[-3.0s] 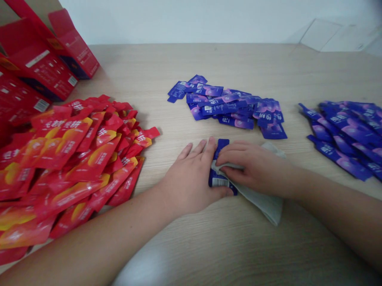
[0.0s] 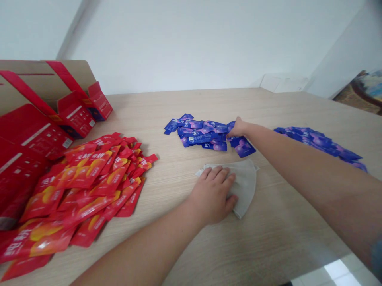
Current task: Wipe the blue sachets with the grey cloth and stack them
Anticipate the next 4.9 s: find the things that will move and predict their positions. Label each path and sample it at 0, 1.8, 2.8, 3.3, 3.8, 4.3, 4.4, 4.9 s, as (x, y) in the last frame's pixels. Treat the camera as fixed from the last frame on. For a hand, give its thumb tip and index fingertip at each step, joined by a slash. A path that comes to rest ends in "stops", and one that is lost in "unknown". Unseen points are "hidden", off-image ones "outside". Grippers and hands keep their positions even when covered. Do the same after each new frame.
grey cloth: (239, 183) (238, 191) (232, 187) (220, 200) (222, 189) (221, 198) (218, 198) (224, 190)
blue sachet: (232, 128) (189, 174) (197, 188) (196, 182) (199, 189) stops
left hand: (238, 198)/(236, 177) (189, 177)/(186, 165) (205, 213)/(195, 167) (204, 212)/(196, 168) (207, 212)/(197, 170) (200, 204)/(196, 169) stops
right hand: (221, 133)/(235, 116) (214, 129)/(218, 124) (222, 178)/(210, 174) (197, 203)/(194, 205) (206, 178)/(199, 172) (200, 196)/(195, 196) (200, 196)/(193, 193) (204, 176)/(199, 172)

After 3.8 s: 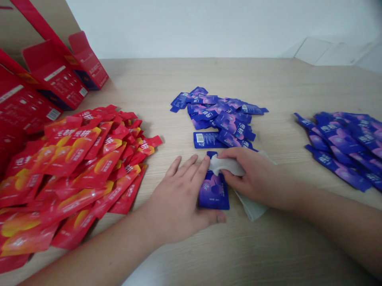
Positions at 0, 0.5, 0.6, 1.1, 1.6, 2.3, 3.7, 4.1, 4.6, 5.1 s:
grey cloth: (249, 191) (248, 204) (246, 204) (250, 192) (249, 198) (255, 205) (255, 201) (257, 203) (256, 204) (255, 188)
left hand: (224, 215)/(212, 160) (213, 202)/(211, 158) (215, 203)/(211, 158) (216, 203)/(209, 159) (220, 216)/(210, 159) (209, 211)/(211, 163) (217, 208)/(210, 162) (215, 209)/(210, 160) (215, 213)/(213, 164) (215, 212)/(211, 164)
right hand: (224, 172)/(216, 163) (216, 195)/(209, 194) (217, 197)/(207, 190) (221, 169)/(214, 162) (216, 206)/(209, 205) (225, 204)/(215, 206) (220, 182)/(212, 186) (228, 187)/(217, 188) (221, 195)/(213, 199) (226, 168)/(218, 162)

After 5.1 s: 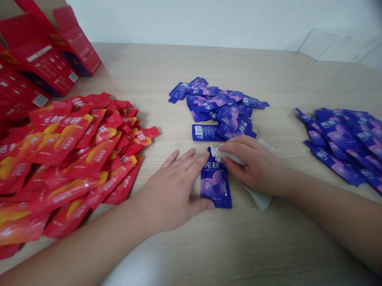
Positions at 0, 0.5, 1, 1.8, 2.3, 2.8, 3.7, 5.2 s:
grey cloth: (254, 181) (255, 197) (250, 194) (254, 199) (256, 193) (254, 177) (250, 176) (255, 194)
blue sachet: (215, 180) (215, 180) (216, 181) (216, 181) (215, 181) (214, 181) (197, 169) (214, 190)
left hand: (213, 204)/(209, 157) (212, 204)/(210, 156) (212, 205)/(210, 157) (209, 204)/(210, 158) (212, 204)/(211, 160) (216, 213)/(221, 193) (205, 181)/(207, 162) (219, 229)/(213, 159)
right hand: (225, 161)/(217, 155) (220, 186)/(213, 188) (225, 178)/(218, 174) (224, 187)/(215, 184) (220, 176)/(211, 176) (227, 147)/(222, 143) (229, 147)/(224, 142) (228, 170)/(221, 164)

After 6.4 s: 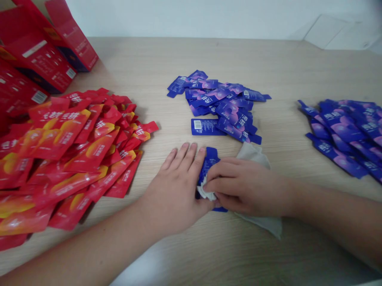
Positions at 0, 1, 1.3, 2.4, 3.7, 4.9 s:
grey cloth: (254, 197) (256, 199) (258, 197) (258, 190) (249, 174) (239, 179)
blue sachet: (211, 181) (211, 183) (214, 184) (214, 183) (210, 156) hidden
left hand: (215, 198)/(205, 151) (218, 211)/(213, 151) (219, 213)/(211, 152) (218, 215)/(211, 153) (196, 176)/(196, 172) (210, 133)/(204, 118)
right hand: (216, 194)/(209, 196) (218, 191)/(211, 193) (218, 176)/(209, 175) (226, 168)/(217, 166) (223, 150)/(219, 146) (330, 114)/(331, 112)

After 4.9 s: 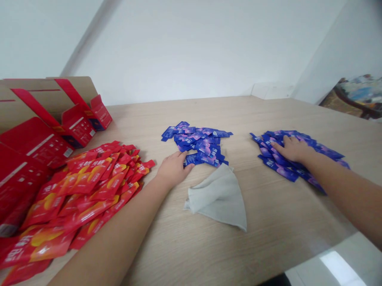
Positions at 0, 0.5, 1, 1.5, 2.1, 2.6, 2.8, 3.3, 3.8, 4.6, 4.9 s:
grey cloth: (221, 199) (217, 193) (233, 187) (224, 205) (232, 206) (230, 210) (231, 205) (228, 206) (234, 198) (237, 203) (232, 217)
blue sachet: (193, 160) (180, 173) (194, 196) (195, 203) (196, 203) (193, 198) (193, 200) (194, 201) (196, 200) stops
left hand: (193, 164)/(189, 154) (180, 180)/(173, 173) (205, 229)/(201, 194) (204, 229)/(193, 179) (206, 230)/(194, 179) (203, 229)/(192, 176) (203, 227)/(193, 176) (201, 228)/(193, 179) (200, 223)/(194, 179) (201, 223)/(194, 179) (197, 224)/(195, 182)
right hand: (270, 142)/(273, 139) (206, 220)/(192, 198) (213, 174)/(206, 168) (209, 189)/(198, 188) (199, 190)/(194, 185) (197, 216)/(190, 218) (197, 205)/(191, 209) (199, 205)/(191, 206) (203, 183)/(196, 182) (202, 187)/(196, 187) (202, 220)/(193, 224)

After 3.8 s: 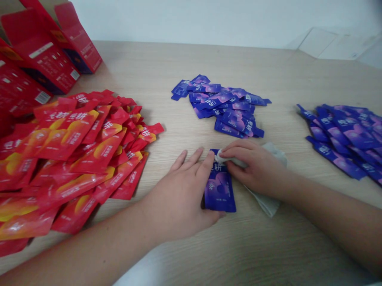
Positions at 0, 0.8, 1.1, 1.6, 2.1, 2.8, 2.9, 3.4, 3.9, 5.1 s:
grey cloth: (263, 184) (266, 190) (262, 207) (263, 191) (255, 182) (260, 196) (262, 203) (266, 187) (265, 201) (265, 188)
blue sachet: (219, 184) (218, 184) (217, 180) (221, 187) (210, 160) (219, 191) (217, 184) (221, 190) (219, 189) (222, 185)
left hand: (222, 211)/(217, 156) (223, 212)/(217, 156) (218, 212)/(218, 160) (220, 221)/(234, 186) (198, 184)/(214, 173) (230, 232)/(225, 164) (223, 220)/(224, 155) (224, 229)/(225, 159) (221, 221)/(222, 159) (222, 215)/(220, 155)
right hand: (228, 162)/(219, 159) (227, 168)/(218, 166) (229, 212)/(218, 219) (227, 161)/(219, 158) (238, 146)/(236, 141) (236, 192)/(231, 195) (229, 213)/(222, 218) (230, 162)/(223, 161) (225, 196)/(217, 197) (224, 166)/(218, 164)

